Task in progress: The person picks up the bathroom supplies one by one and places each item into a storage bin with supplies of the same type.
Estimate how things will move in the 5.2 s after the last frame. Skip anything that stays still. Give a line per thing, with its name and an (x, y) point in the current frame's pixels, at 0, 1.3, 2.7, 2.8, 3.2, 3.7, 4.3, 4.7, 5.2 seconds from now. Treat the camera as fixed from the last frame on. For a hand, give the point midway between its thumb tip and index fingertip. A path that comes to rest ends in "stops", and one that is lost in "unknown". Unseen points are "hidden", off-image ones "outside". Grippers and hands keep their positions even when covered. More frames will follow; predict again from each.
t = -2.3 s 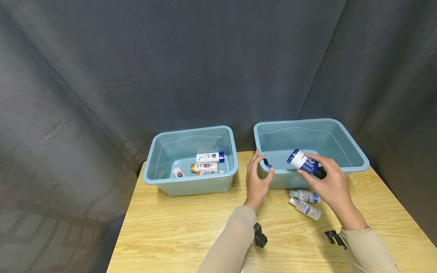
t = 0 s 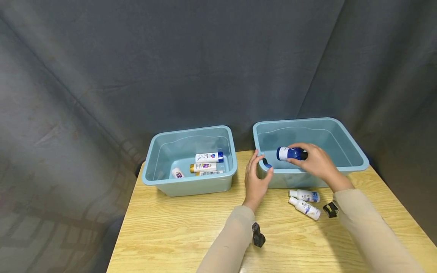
dark blue bottle with black cap: (292, 154) (275, 159) stops
right hand: (292, 154) (293, 158) (314, 156) (316, 157) (320, 163) (323, 172) (325, 183) (328, 191) (323, 201)

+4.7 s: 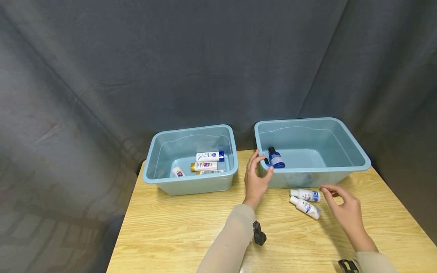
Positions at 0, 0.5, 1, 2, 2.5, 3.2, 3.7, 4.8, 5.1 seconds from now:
small white bottle with printed label: (306, 207) (306, 207) (306, 207) (306, 207) (307, 207) (308, 205) (313, 203) (323, 193) (325, 188)
right hand: (329, 191) (324, 200) (318, 205) (310, 207) (311, 208) (313, 205) (318, 203) (330, 193) (333, 189)

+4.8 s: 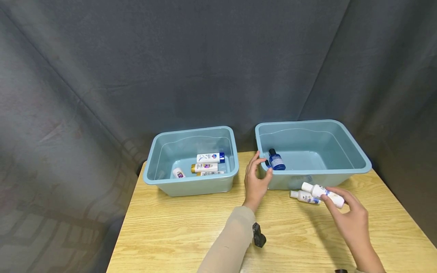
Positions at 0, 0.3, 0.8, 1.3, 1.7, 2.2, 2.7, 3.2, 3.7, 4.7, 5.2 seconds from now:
small white bottle with printed label: (324, 195) (326, 190) (327, 181) (322, 173) (321, 167) (318, 163) (318, 160) (316, 158) (312, 156) (307, 160) (307, 161)
right hand: (330, 195) (333, 191) (333, 181) (328, 173) (327, 167) (325, 162) (324, 159) (323, 156) (318, 154) (310, 157) (310, 159)

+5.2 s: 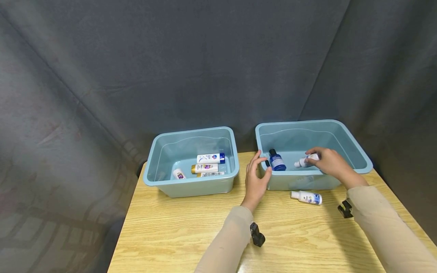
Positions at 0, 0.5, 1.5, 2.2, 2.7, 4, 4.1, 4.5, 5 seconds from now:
right hand: (311, 158) (313, 156) (327, 160) (337, 171) (336, 183) (323, 193) (322, 193) (319, 194) (315, 194)

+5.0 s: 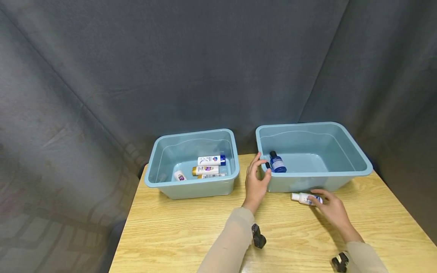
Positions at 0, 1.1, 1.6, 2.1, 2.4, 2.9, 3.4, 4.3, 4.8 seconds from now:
small white bottle with blue base: (307, 199) (306, 199) (308, 200) (311, 201) (313, 203) (318, 206) (327, 208) (338, 199) (347, 192)
right hand: (315, 196) (310, 200) (310, 200) (313, 201) (316, 202) (321, 206) (331, 209) (345, 202) (355, 192)

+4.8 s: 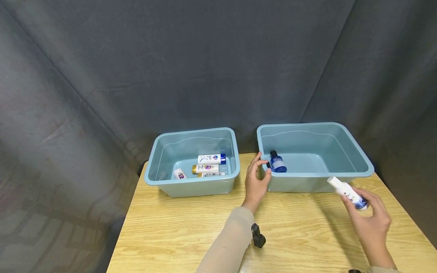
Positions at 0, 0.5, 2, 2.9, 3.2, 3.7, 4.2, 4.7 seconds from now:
small white bottle with blue base: (348, 193) (349, 184) (328, 156) (320, 149) (321, 150) (321, 149) (319, 150) (318, 152)
right hand: (356, 194) (356, 183) (333, 158) (325, 150) (324, 150) (326, 149) (323, 150) (322, 152)

